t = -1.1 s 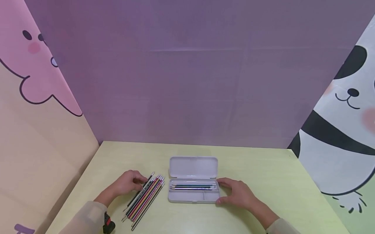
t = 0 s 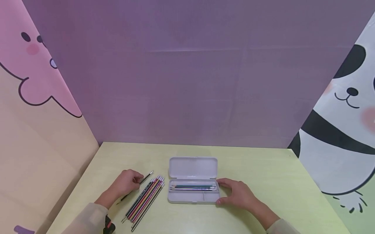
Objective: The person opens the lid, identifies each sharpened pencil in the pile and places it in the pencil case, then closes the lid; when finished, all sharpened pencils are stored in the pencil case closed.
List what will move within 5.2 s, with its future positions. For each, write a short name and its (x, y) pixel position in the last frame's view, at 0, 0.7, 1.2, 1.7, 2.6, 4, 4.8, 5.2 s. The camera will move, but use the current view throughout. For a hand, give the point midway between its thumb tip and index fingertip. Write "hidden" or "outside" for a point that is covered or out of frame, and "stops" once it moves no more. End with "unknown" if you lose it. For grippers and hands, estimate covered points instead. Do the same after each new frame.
black pencil with white end: (135, 187) (166, 173) (195, 181) (194, 185) stops
left hand: (151, 179) (179, 169) (201, 179) (206, 181) (202, 183) (157, 186) (155, 183) (155, 182)

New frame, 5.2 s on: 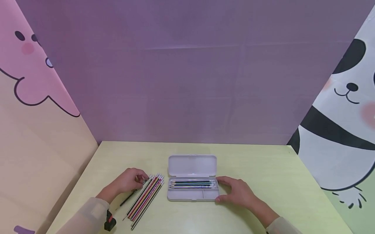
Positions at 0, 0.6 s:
dark patterned pencil: (134, 192) (145, 180)
left hand: (154, 180) (165, 172)

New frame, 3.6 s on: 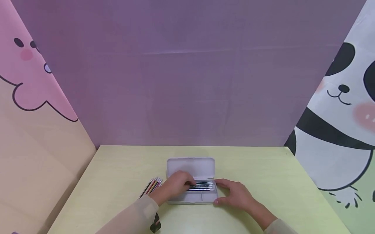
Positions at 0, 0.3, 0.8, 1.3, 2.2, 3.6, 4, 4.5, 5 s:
dark green pencil: hidden hidden (137, 201) (137, 201) (137, 201) (137, 190) (164, 175) (192, 183) (191, 185)
left hand: (200, 182) (190, 178) (161, 176) (152, 188) (153, 190) (152, 180) (177, 172) (200, 181) (202, 185)

